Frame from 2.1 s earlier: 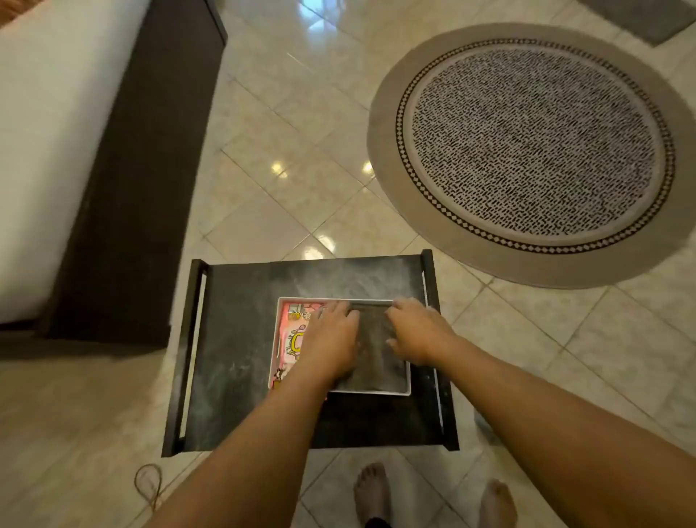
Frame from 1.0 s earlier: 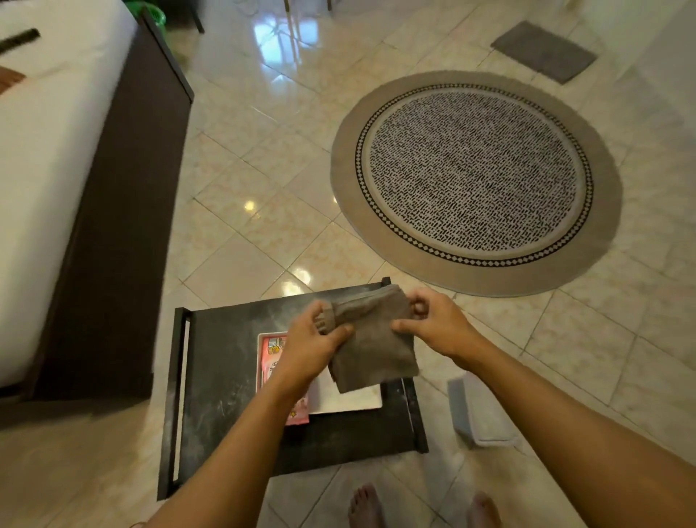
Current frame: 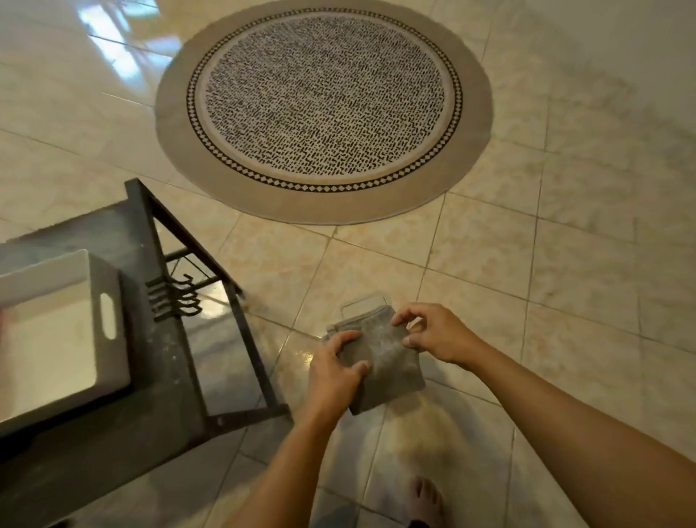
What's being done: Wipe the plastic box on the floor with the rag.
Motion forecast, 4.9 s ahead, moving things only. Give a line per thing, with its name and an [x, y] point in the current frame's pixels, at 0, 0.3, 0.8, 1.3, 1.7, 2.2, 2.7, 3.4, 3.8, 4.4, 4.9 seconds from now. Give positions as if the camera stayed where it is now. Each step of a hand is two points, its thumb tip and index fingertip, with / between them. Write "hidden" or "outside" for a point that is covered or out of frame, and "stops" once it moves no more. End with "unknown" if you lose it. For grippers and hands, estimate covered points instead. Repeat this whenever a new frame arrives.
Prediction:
grey folded rag: [377, 359] [370, 351] [369, 361] [366, 356] [363, 364] [369, 369] [351, 352] [351, 351] [340, 345] [348, 364] [346, 374]
white lidded plastic box: [375, 346] [375, 346] [371, 355] [370, 352] [371, 353] [370, 355] [363, 355] [361, 356] [358, 356] stops
left hand: [370, 360]/[359, 328] [361, 346]/[351, 320] [386, 366]/[374, 325] [392, 356]/[381, 318] [387, 360]/[381, 324] [400, 364]/[396, 328] [379, 343]/[363, 306] [374, 346]/[360, 310] [360, 336]/[349, 304] [374, 354]/[362, 322] [376, 364]/[364, 331]
right hand: [407, 344]/[393, 326] [401, 327]/[392, 295] [407, 358]/[394, 310] [402, 355]/[390, 304] [403, 357]/[387, 305] [405, 359]/[382, 308] [396, 359]/[379, 309] [390, 358]/[374, 308] [388, 358]/[373, 308] [386, 356]/[371, 305] [384, 355]/[367, 305]

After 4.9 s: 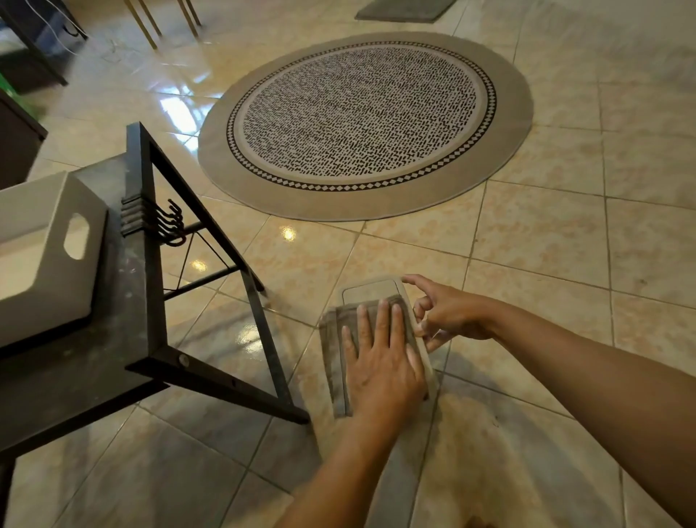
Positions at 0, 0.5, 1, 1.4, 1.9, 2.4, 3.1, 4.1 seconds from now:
grey folded rag: [370, 354] [371, 358] [375, 354] [374, 352] [367, 358] [369, 351] [354, 325] [366, 349]
left hand: [408, 341]/[391, 299] [418, 348]/[392, 306] [405, 346]/[385, 304] [401, 343]/[376, 302] [403, 353]/[381, 310] [402, 344]/[392, 303] [378, 310]/[364, 273] [400, 337]/[384, 297]

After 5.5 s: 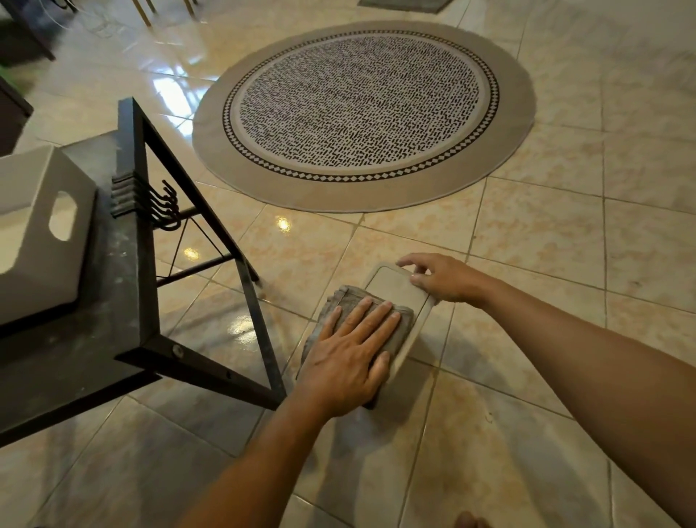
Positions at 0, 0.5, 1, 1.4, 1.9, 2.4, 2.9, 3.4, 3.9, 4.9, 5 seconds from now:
grey folded rag: [356, 341] [352, 328] [364, 336] [356, 323] [357, 318] [342, 318] [333, 319] [343, 329] [368, 322] stops
white lidded plastic box: [375, 327] [359, 329] [365, 333] [377, 318] [371, 316] [366, 313] stops
left hand: [389, 349]/[395, 307] [398, 310]/[391, 271] [404, 325]/[388, 285] [395, 317]/[379, 277] [394, 310]/[382, 272] [371, 304]/[357, 267] [362, 305]/[343, 268] [379, 324]/[368, 284] [409, 321]/[408, 283] [417, 324]/[419, 284] [412, 322]/[415, 284]
right hand: [411, 276]/[394, 266] [407, 322]/[389, 281] [418, 316]/[400, 288] [426, 310]/[412, 276] [425, 318]/[409, 277] [419, 314]/[406, 273] [418, 311]/[404, 272] [416, 311]/[404, 272] [422, 314]/[405, 274] stops

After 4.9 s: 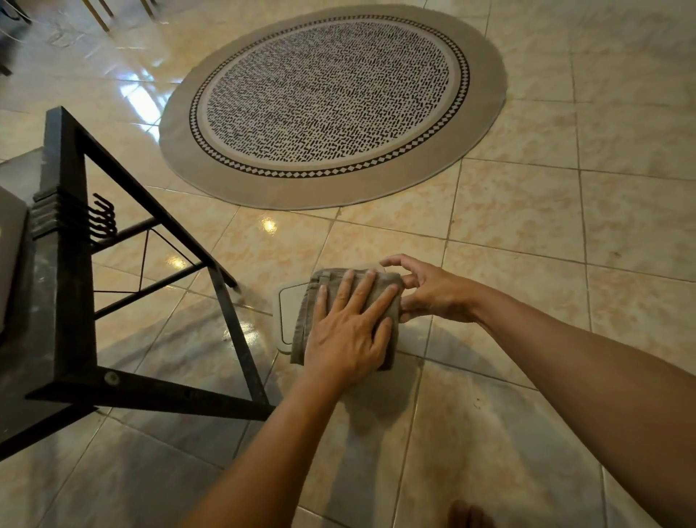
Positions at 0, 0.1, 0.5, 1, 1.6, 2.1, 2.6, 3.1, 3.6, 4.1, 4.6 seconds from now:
grey folded rag: [347, 319] [342, 317] [333, 306] [317, 318] [336, 310] [337, 304] [303, 306] [302, 310] [331, 300] [321, 307] [321, 303]
white lidded plastic box: [338, 312] [336, 312] [333, 307] [335, 306] [333, 304] [333, 300] [331, 299] [330, 296] [339, 287] [337, 299] [338, 310]
left hand: [390, 318]/[389, 277] [386, 317]/[386, 277] [369, 293]/[363, 257] [352, 303]/[337, 265] [370, 298]/[356, 261] [367, 288]/[355, 252] [329, 282]/[313, 250] [324, 293]/[302, 259] [363, 305]/[366, 266] [352, 292]/[347, 255] [345, 282]/[332, 246]
right hand: [400, 310]/[377, 268] [398, 310]/[375, 268] [392, 306]/[374, 265] [388, 300]/[373, 267] [385, 300]/[369, 264] [388, 296]/[373, 261] [386, 294]/[373, 260] [385, 294]/[376, 260] [393, 242]/[386, 235] [380, 287]/[374, 278] [370, 299]/[356, 263]

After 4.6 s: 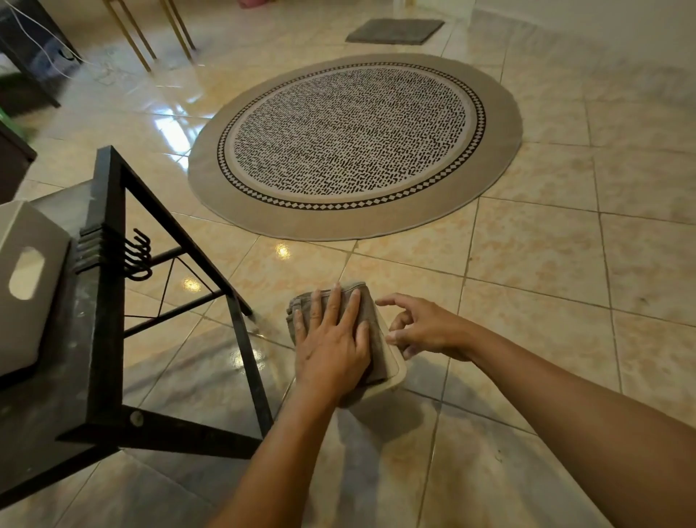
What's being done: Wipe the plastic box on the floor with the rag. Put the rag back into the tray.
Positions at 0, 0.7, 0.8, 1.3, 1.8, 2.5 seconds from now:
grey folded rag: [339, 340] [352, 351] [361, 333] [378, 333] [343, 291] outside
white lidded plastic box: [356, 347] [354, 341] [365, 331] [377, 324] [387, 345] [387, 345]
left hand: [365, 320]/[352, 282] [392, 336]/[366, 293] [387, 312]/[365, 277] [364, 318]/[349, 325] [337, 254]/[317, 240] outside
right hand: [389, 338]/[375, 300] [397, 338]/[378, 298] [407, 331]/[390, 290] [424, 319]/[404, 284] [360, 233]/[366, 219] outside

